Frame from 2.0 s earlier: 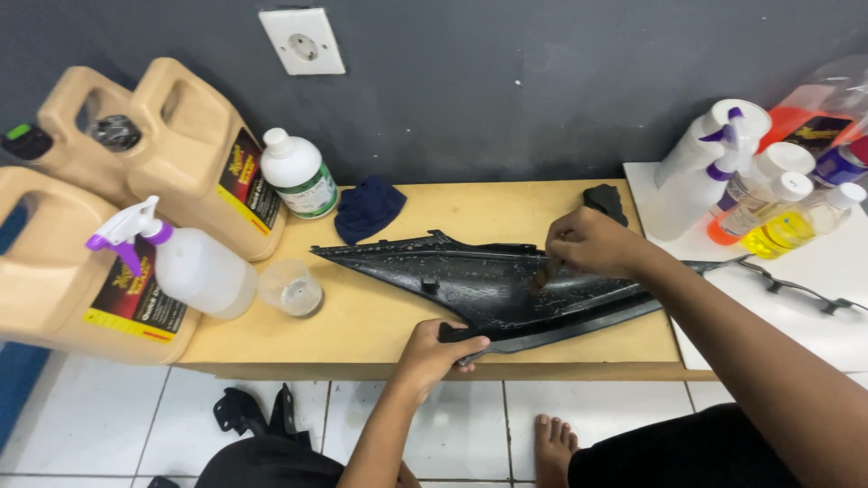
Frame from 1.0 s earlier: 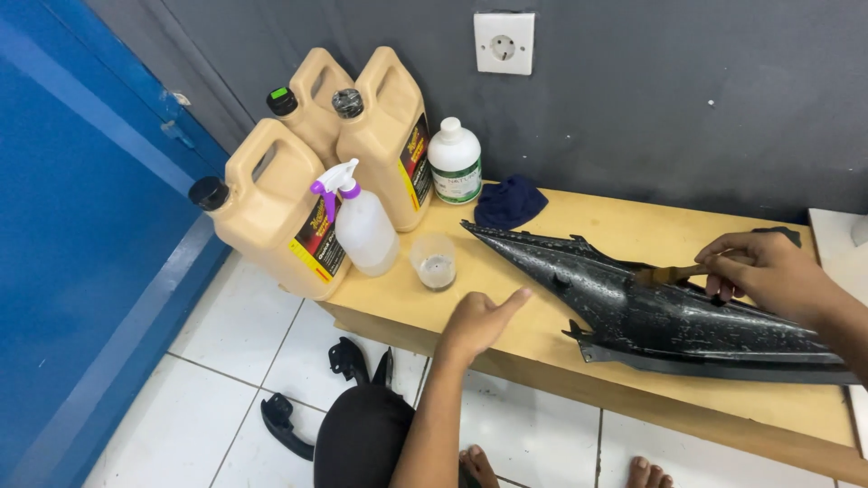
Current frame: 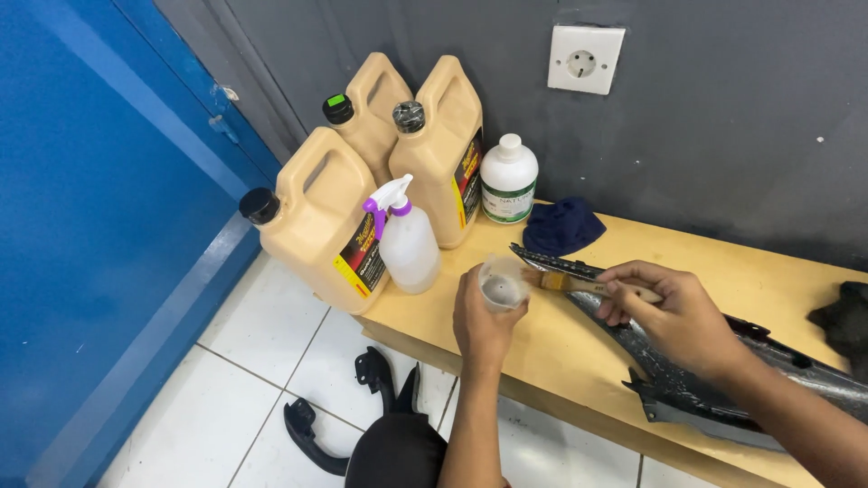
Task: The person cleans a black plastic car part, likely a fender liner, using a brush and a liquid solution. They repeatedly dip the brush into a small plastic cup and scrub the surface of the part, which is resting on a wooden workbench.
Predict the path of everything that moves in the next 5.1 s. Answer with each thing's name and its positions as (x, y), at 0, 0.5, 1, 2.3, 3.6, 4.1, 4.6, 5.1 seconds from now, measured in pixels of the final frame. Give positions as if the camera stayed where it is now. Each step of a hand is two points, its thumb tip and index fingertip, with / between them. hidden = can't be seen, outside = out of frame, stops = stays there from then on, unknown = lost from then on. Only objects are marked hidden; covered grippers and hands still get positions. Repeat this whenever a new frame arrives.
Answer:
small clear plastic cup: (503, 285) (599, 317) (695, 349) (739, 396) (732, 397) (734, 396) (722, 389) (723, 386)
wooden-handled paintbrush: (580, 285) (625, 324) (731, 346) (771, 397) (769, 394) (773, 397) (745, 401) (772, 398)
left hand: (529, 302)/(492, 266) (604, 345)/(594, 281) (679, 378)/(690, 305) (737, 420)/(728, 348) (729, 424)/(722, 350) (737, 421)/(724, 351) (714, 432)/(714, 348) (721, 423)/(715, 342)
right hand: (612, 287)/(598, 287) (631, 337)/(627, 318) (730, 357)/(708, 334) (776, 411)/(759, 393) (791, 389)/(760, 391) (796, 400)/(759, 392) (797, 444)/(746, 413) (781, 423)/(756, 389)

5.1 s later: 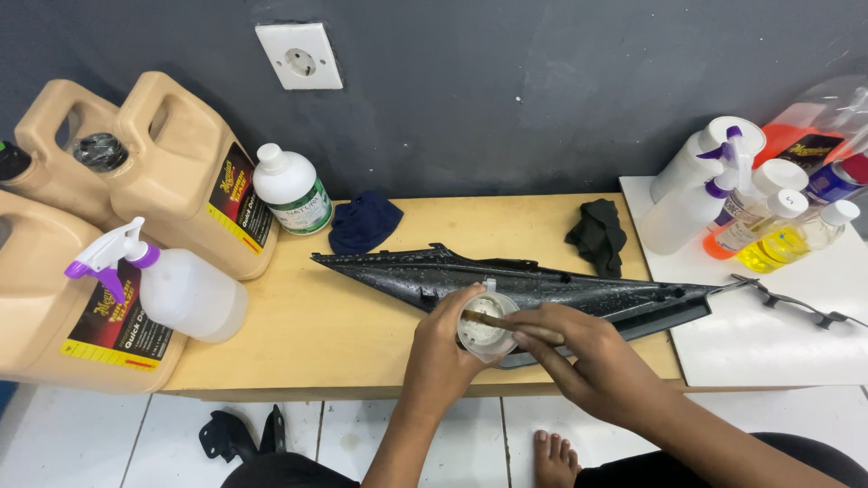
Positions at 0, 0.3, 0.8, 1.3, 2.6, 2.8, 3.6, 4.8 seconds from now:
small clear plastic cup: (488, 327) (493, 331) (486, 322) (484, 324) (490, 325) (494, 325) (492, 324) (347, 300)
wooden-handled paintbrush: (511, 325) (513, 324) (504, 324) (494, 328) (496, 322) (514, 325) (522, 325) (516, 270)
left hand: (508, 355)/(485, 289) (508, 350)/(489, 295) (507, 354)/(487, 289) (505, 354)/(484, 294) (513, 358)/(487, 296) (512, 362)/(489, 293) (512, 353)/(488, 290) (378, 311)/(335, 292)
right hand: (520, 344)/(501, 322) (526, 318)/(507, 323) (529, 343)/(498, 322) (528, 354)/(497, 333) (538, 343)/(505, 325) (527, 327)/(509, 325) (532, 337)/(518, 320) (554, 253)/(530, 256)

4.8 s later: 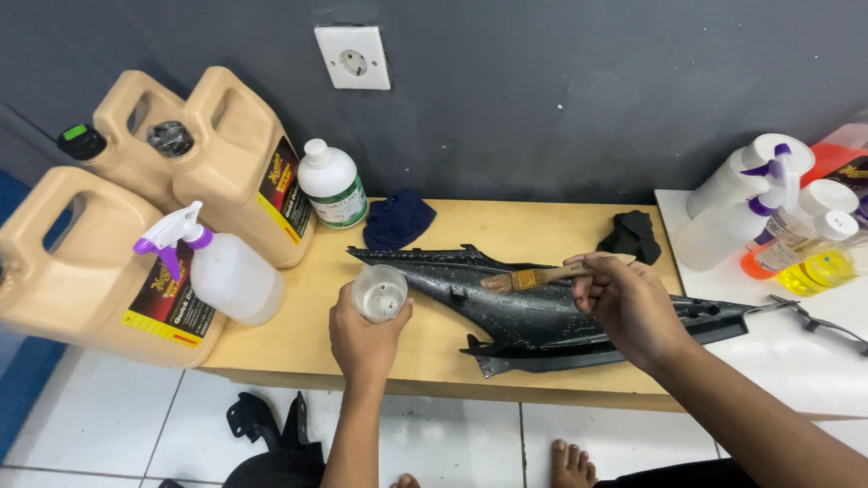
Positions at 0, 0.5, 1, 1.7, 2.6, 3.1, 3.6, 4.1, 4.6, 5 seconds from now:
small clear plastic cup: (380, 294) (326, 302) (319, 305) stops
wooden-handled paintbrush: (549, 275) (526, 275) (518, 280) (555, 273) (565, 325) (597, 334) (580, 338) (587, 328) (613, 303) (580, 321)
left hand: (409, 307)/(369, 286) (354, 307)/(309, 296) (351, 311)/(285, 300) (438, 312)/(436, 327) (508, 366)/(488, 357) (503, 364)/(497, 363) (501, 358)/(502, 347) (498, 353)/(498, 348) stops
right hand: (589, 260)/(564, 262) (561, 260)/(541, 267) (552, 264)/(536, 271) (581, 262)/(562, 271) (583, 294)/(569, 322) (605, 307)/(608, 335) (571, 324)/(580, 358) (590, 309)/(600, 335) (609, 306)/(629, 325) (593, 302)/(584, 324)

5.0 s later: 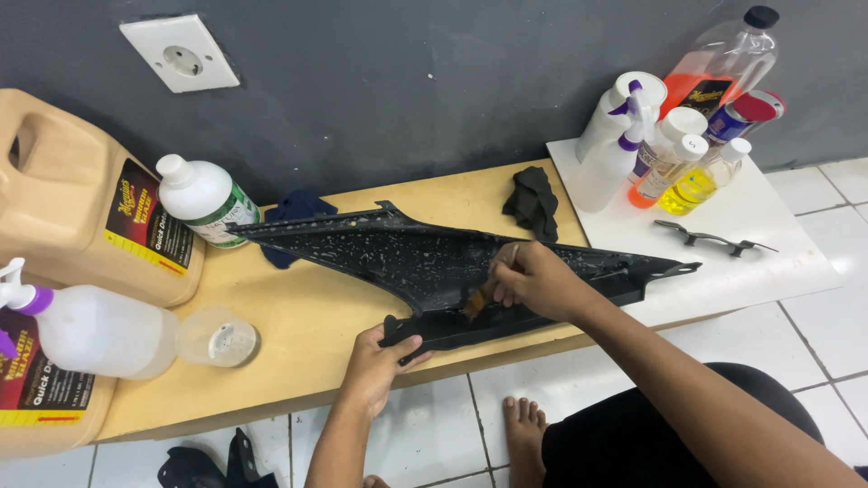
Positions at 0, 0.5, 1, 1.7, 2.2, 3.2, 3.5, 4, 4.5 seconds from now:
wooden-handled paintbrush: (488, 289) (541, 265) (518, 289) (532, 286) (543, 284) (547, 278) (578, 283) stops
right hand: (496, 267)/(492, 290) (537, 260)/(546, 281) (516, 274)/(527, 299) (564, 257)/(573, 275) (546, 271)/(553, 294) (547, 271)/(544, 290) (584, 266)/(584, 276) (573, 275)/(581, 290) (585, 268)/(579, 278)

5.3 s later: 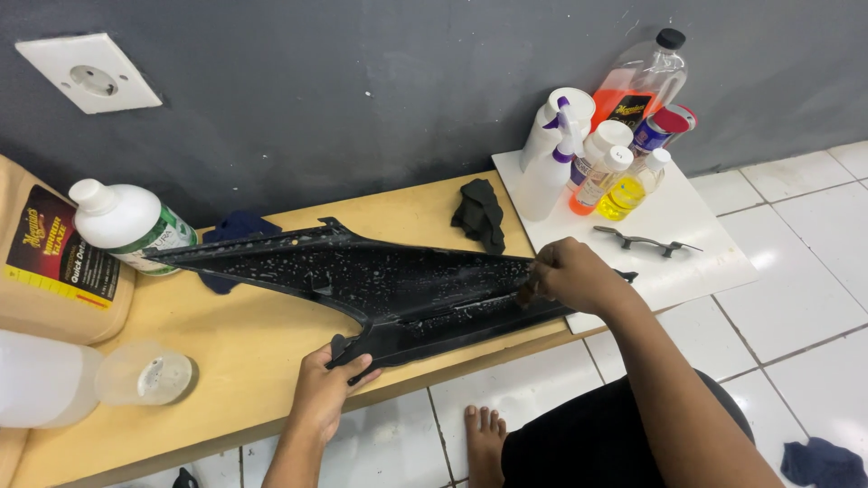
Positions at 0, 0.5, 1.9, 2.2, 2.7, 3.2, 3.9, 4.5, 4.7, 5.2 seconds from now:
wooden-handled paintbrush: (530, 285) hidden (524, 295) (527, 301) (508, 303) (488, 305) (487, 306) (492, 307) (500, 299) (451, 312)
right hand: (534, 266)/(537, 288) (571, 265)/(572, 271) (525, 288)/(520, 317) (533, 280)/(532, 297) (533, 284)/(529, 294) (494, 286)/(497, 310) (488, 297)/(489, 327) (499, 288)/(505, 310) (504, 283)/(499, 308) (446, 299)/(461, 324)

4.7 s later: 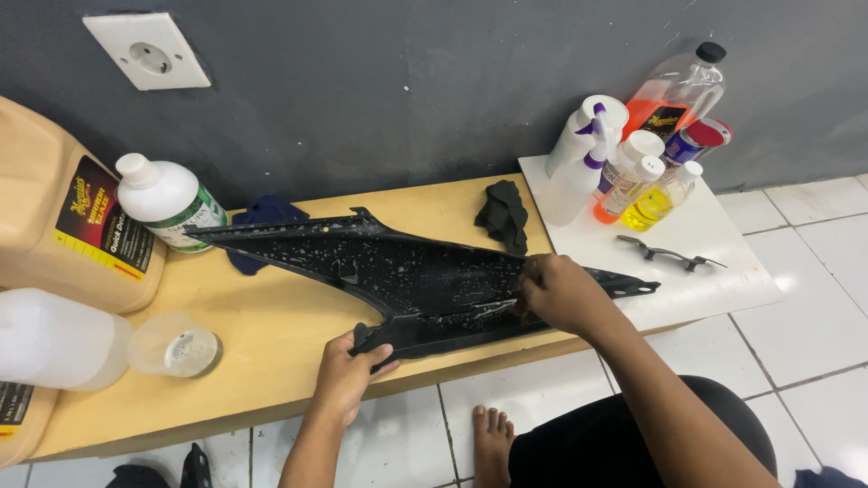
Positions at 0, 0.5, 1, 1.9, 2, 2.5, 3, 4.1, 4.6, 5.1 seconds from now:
wooden-handled paintbrush: (523, 298) (476, 308) (500, 305) (456, 315) (460, 308) (425, 317) (426, 304) (416, 300) (419, 314) (426, 305)
right hand: (529, 283)/(522, 308) (472, 295)/(485, 320) (506, 292)/(502, 322) (463, 296)/(473, 322) (469, 291)/(470, 313) (424, 302)/(426, 322) (427, 294)/(426, 307) (423, 296)/(413, 297) (426, 318)/(415, 313) (429, 295)/(426, 310)

